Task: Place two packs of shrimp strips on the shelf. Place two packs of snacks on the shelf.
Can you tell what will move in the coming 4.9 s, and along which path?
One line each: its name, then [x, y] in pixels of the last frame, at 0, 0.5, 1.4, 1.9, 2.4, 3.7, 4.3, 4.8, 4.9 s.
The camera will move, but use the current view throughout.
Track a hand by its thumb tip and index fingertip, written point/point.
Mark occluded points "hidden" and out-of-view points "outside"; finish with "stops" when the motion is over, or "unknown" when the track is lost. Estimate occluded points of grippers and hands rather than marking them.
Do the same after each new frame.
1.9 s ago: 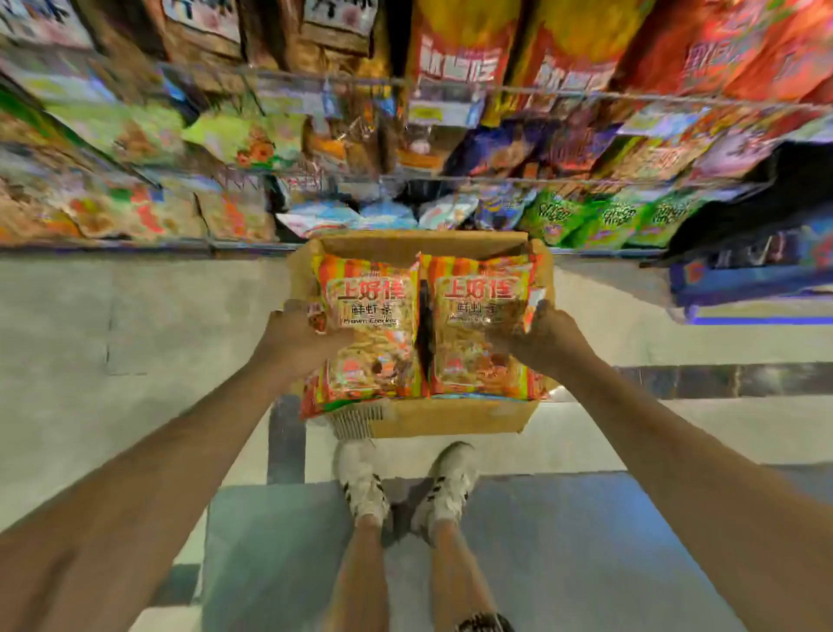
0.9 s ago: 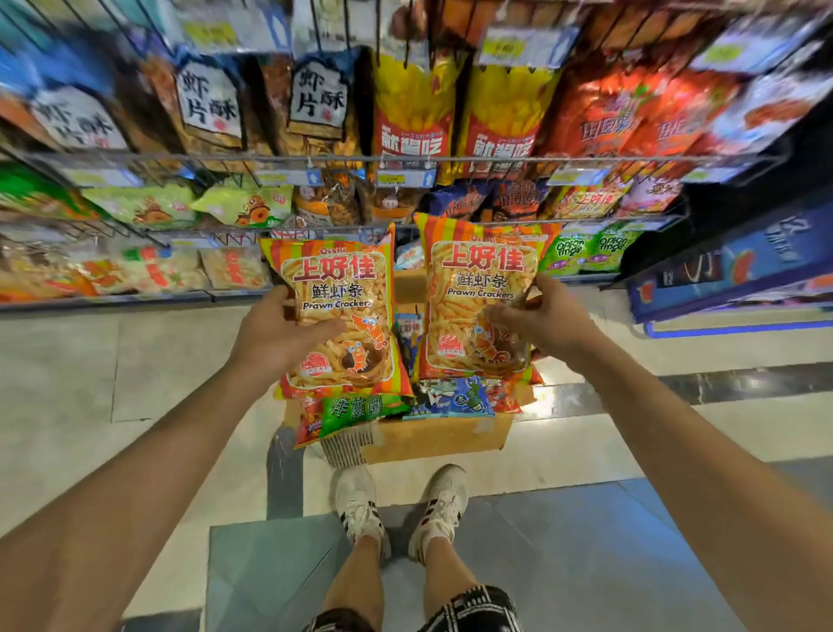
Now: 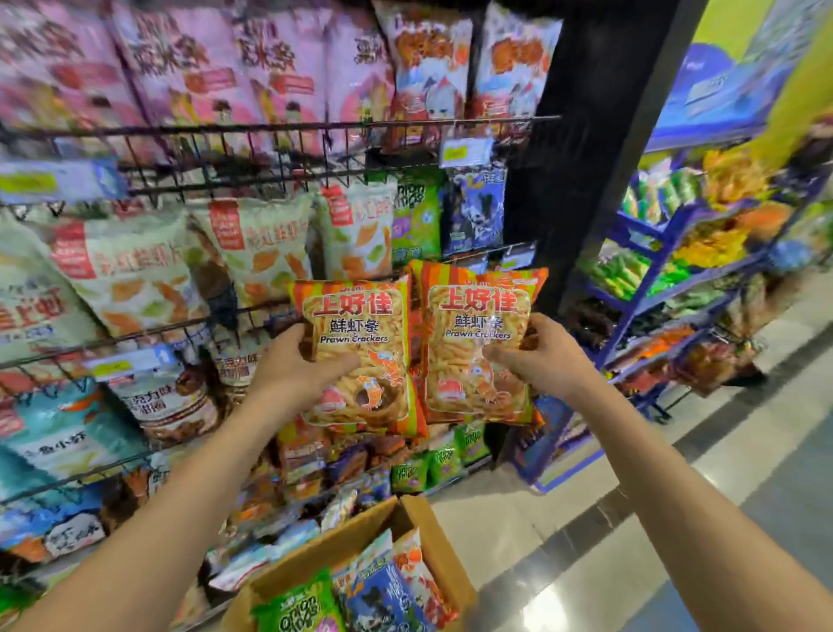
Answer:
orange striped prawn cracker bag: [357, 353] [474, 324] [451, 317] [440, 319] stops
orange striped prawn cracker bag: [478, 343] [542, 305] [517, 297] [497, 300] [489, 296] [488, 306] stops
left hand: [371, 345]/[319, 320] [480, 329]/[459, 327] [463, 341]/[440, 329] [450, 332]/[425, 321] [446, 331]/[423, 333] [476, 341]/[453, 330] [399, 419]/[363, 399] [291, 597]/[251, 585] [289, 612]/[253, 600]
right hand: [482, 348]/[504, 339] [557, 315]/[565, 295] [512, 317]/[513, 296] [500, 315]/[498, 297] [504, 310]/[501, 295] [529, 308]/[529, 295] [468, 370]/[465, 338] [396, 532]/[404, 505] [393, 554]/[402, 528]

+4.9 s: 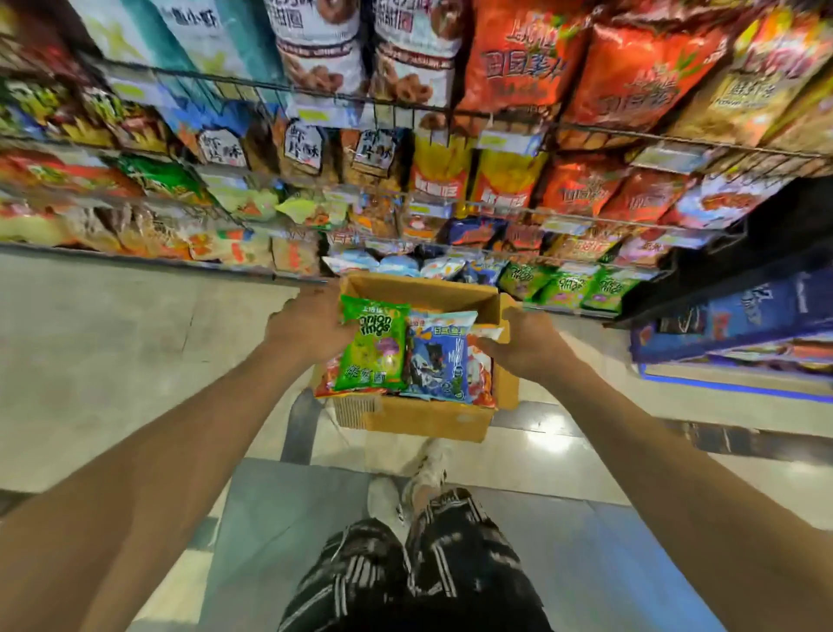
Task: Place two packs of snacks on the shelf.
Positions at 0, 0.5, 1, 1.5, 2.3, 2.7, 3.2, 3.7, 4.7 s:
green onion rings bag: [372, 345] [372, 343] [370, 342] [372, 246] outside outside outside outside outside
blue and white snack bag: [439, 356] [439, 354] [439, 353] [492, 264] outside outside outside outside outside
left hand: [359, 321]/[335, 291] [371, 347]/[344, 338] [369, 343]/[358, 327] [361, 249]/[350, 221] outside outside outside outside outside
right hand: [477, 341]/[500, 324] [441, 356]/[469, 352] [439, 351]/[461, 334] [511, 265]/[549, 232] outside outside outside outside outside

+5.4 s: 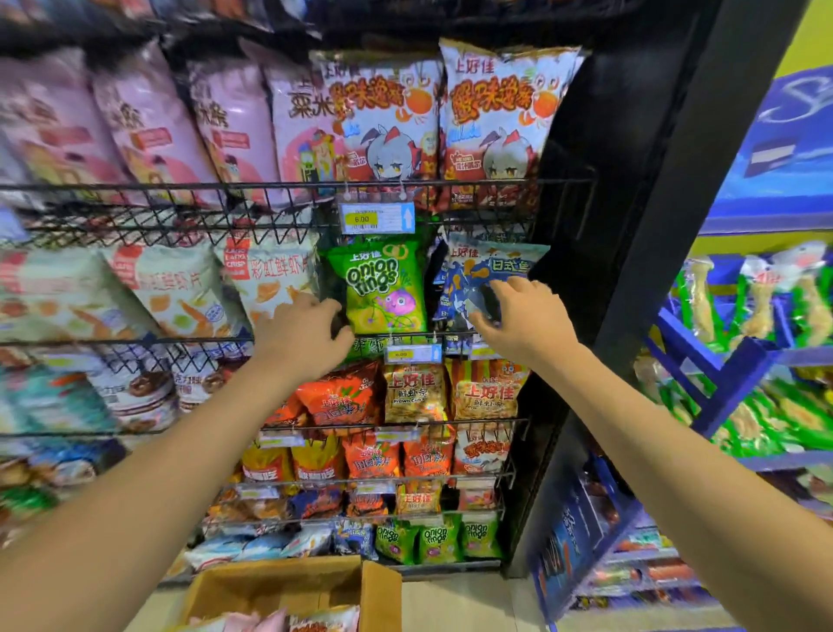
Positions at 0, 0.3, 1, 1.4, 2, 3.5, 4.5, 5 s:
white and orange cartoon snack bag: outside outside outside outside outside [117, 355] [350, 106] [356, 69]
white and orange cartoon snack bag: [325, 622] [325, 622] [325, 622] [325, 622] outside [253, 363] [517, 123] [530, 71]
left hand: [352, 327]/[336, 311] [262, 393]/[254, 366] [86, 616]/[89, 588] outside outside [56, 373]/[56, 329] [313, 137]/[297, 127] [350, 117]/[324, 94]
right hand: [470, 313]/[495, 299] [377, 380]/[410, 357] [194, 595]/[239, 574] outside outside [207, 398]/[256, 352] [502, 180]/[551, 129] [518, 114]/[572, 36]

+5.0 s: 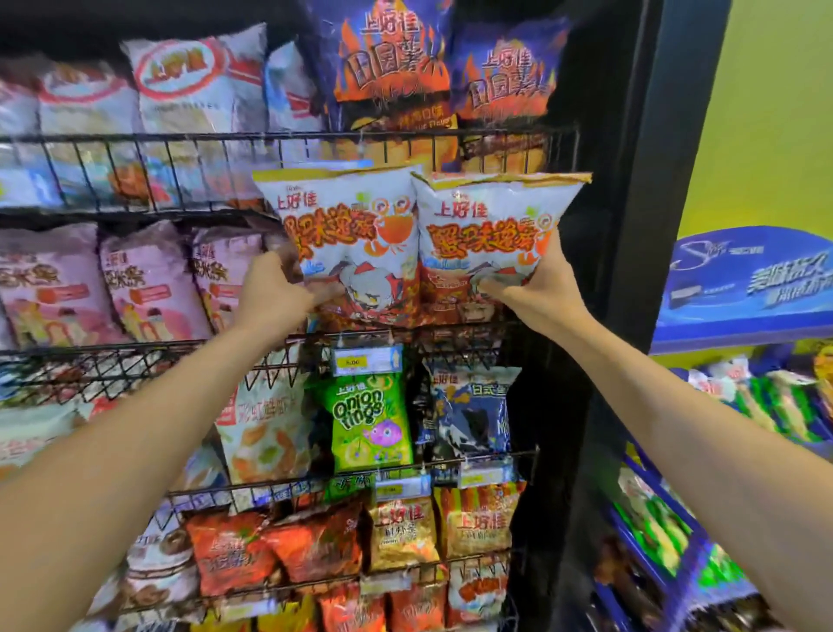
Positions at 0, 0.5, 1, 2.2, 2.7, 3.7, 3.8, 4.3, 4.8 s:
white and orange cartoon snack bag: [346, 248] [352, 267] [367, 291] [351, 289] stops
white and orange cartoon snack bag: [488, 248] [475, 264] [475, 283] stops
left hand: [343, 288]/[320, 271] [352, 314]/[335, 287] [359, 325]/[330, 312] [323, 356]/[296, 343] [149, 512]/[144, 478] outside outside outside outside
right hand: [484, 283]/[519, 229] [483, 305]/[495, 263] [487, 311]/[490, 279] [463, 341]/[483, 313] [282, 504]/[339, 471] outside outside outside outside

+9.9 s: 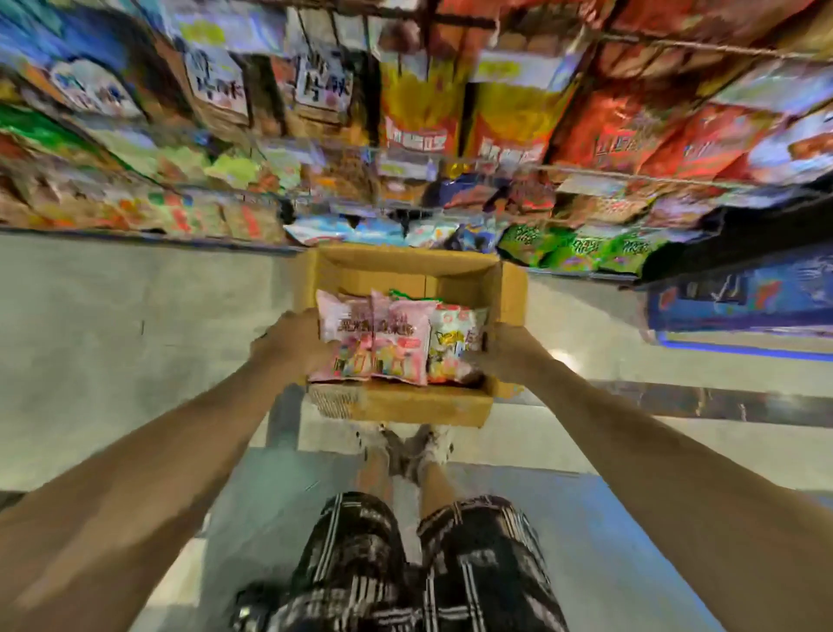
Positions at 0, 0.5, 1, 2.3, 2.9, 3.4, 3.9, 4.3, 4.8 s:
pink corn stick bag: [344, 336] [346, 327] [343, 316] hidden hidden hidden hidden hidden hidden
pink corn stick bag: [402, 337] [398, 332] [415, 318] hidden hidden hidden hidden hidden hidden
left hand: [354, 342]/[321, 330] [366, 342]/[330, 330] [352, 323]/[325, 304] unknown
right hand: [457, 353]/[477, 348] [395, 342]/[425, 339] [415, 324]/[436, 321] unknown

